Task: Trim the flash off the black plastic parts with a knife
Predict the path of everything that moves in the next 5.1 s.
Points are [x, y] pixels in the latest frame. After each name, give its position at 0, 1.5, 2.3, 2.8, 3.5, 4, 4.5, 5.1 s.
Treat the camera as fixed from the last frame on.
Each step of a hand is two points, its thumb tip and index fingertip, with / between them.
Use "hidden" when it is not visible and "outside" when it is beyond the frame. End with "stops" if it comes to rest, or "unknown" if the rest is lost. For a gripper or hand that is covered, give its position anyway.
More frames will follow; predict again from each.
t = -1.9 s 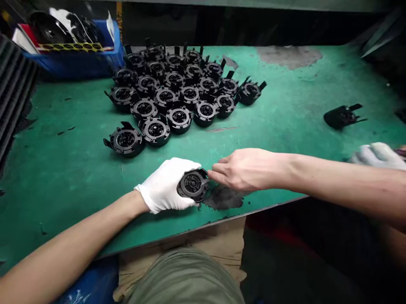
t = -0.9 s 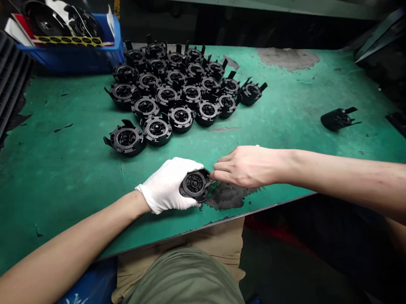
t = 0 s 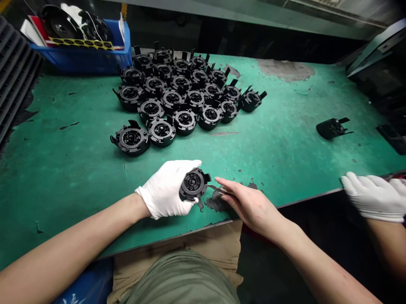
black round plastic part with tabs: [193, 183] [194, 185] [198, 190] stops
left hand: [195, 197]/[202, 165] [200, 200]/[202, 162] [202, 216]/[204, 171] [204, 216]/[204, 178] [206, 214]/[205, 179] [206, 217]/[205, 178] stops
right hand: [225, 196]/[216, 181] [228, 195]/[216, 183] [223, 192]/[219, 184] [227, 188]/[221, 185] [228, 180]/[216, 178] [227, 178]/[214, 181] [224, 187]/[219, 181] [228, 182]/[221, 182]

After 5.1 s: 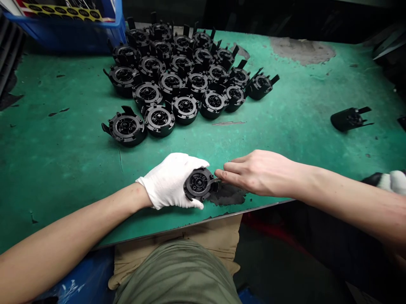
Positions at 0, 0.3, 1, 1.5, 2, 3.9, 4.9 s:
black round plastic part with tabs: [199, 183] [199, 183] [196, 178] [198, 178] [196, 175] [231, 154] [190, 173]
small metal trimming knife: [218, 180] [219, 179] [218, 181] [223, 199] [230, 220] [251, 146] [227, 167]
left hand: [204, 209]/[208, 169] [205, 208]/[208, 169] [204, 202]/[199, 163] [202, 202]/[199, 163] [194, 187]/[203, 151] [171, 145]/[171, 130] [195, 199]/[196, 148]
right hand: [230, 175]/[223, 175] [228, 175]/[225, 177] [224, 191]/[220, 176] [232, 197]/[217, 183] [227, 220]/[217, 220] [240, 146]/[242, 152] [222, 172]/[217, 163]

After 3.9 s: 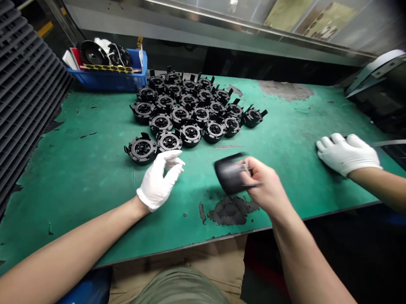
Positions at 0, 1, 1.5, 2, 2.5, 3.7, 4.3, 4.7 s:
black round plastic part with tabs: [231, 175] [195, 192] [197, 197] [196, 196] [194, 194] stops
small metal trimming knife: [247, 169] [228, 187] [229, 203] [214, 201] [207, 198] [226, 192] [228, 196] [221, 201]
left hand: [180, 165]/[180, 153] [199, 217]/[200, 169] [199, 223]/[204, 177] [202, 223]/[205, 176] [201, 220]/[203, 166] [200, 221]/[198, 164] [199, 221]/[201, 171] [197, 216]/[200, 172]
right hand: [238, 169]/[241, 174] [224, 191]/[219, 183] [228, 202]/[218, 201] [216, 202]/[200, 190] [202, 204]/[199, 186] [220, 193]/[214, 184] [218, 197]/[210, 186] [211, 202]/[206, 196]

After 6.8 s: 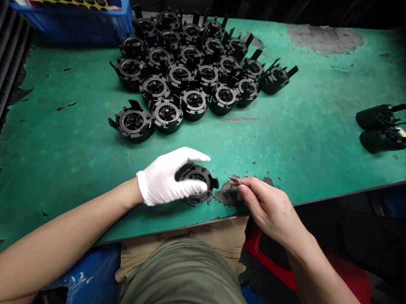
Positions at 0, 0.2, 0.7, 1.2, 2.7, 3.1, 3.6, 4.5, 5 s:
black round plastic part with tabs: [196, 183] [199, 186] [200, 184] [201, 185] [201, 185] [202, 185] [201, 186] [196, 173] [197, 176]
small metal trimming knife: [236, 182] [230, 183] [223, 181] [223, 182] [218, 179] [222, 182] [229, 178] [251, 170] [215, 172]
left hand: [208, 192]/[208, 161] [209, 216]/[213, 165] [208, 207]/[214, 164] [208, 204]/[215, 162] [207, 199]/[212, 171] [207, 200]/[214, 166] [210, 197]/[215, 174] [189, 187]/[201, 161] [189, 177]/[189, 173]
right hand: [239, 189]/[232, 185] [237, 189]/[227, 181] [232, 184]/[222, 183] [238, 183]/[226, 185] [220, 181]/[234, 189] [232, 182]/[227, 184] [233, 178]/[225, 175] [247, 178]/[234, 170] [223, 182]/[215, 168]

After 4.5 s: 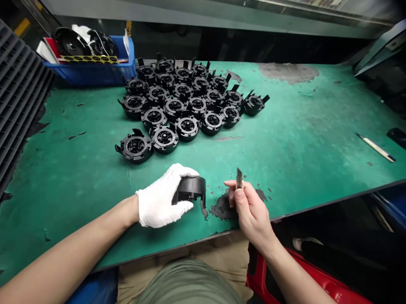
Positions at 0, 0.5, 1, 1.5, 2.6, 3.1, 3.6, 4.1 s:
small metal trimming knife: [239, 183] [208, 187] [204, 186] [204, 190] [210, 196] [210, 220] [208, 186] [206, 191]
left hand: [185, 203]/[195, 178] [185, 193]/[185, 189] [190, 183]/[184, 192] [190, 179]/[186, 191] [192, 182]/[182, 192] [189, 180]/[185, 190] [188, 178]/[185, 189] [191, 182]/[185, 191]
right hand: [236, 191]/[225, 184] [215, 195]/[208, 184] [220, 195]/[210, 180] [225, 199]/[210, 184] [222, 204]/[214, 189] [229, 220]/[213, 206] [219, 193]/[213, 184] [233, 196]/[212, 182]

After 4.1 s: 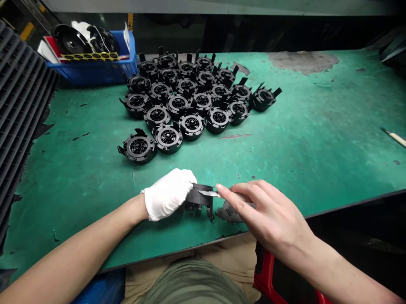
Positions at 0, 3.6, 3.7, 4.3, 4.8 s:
small metal trimming knife: [213, 194] hidden hidden [231, 243] [228, 229]
black round plastic part with tabs: hidden hidden outside [203, 229] [199, 225]

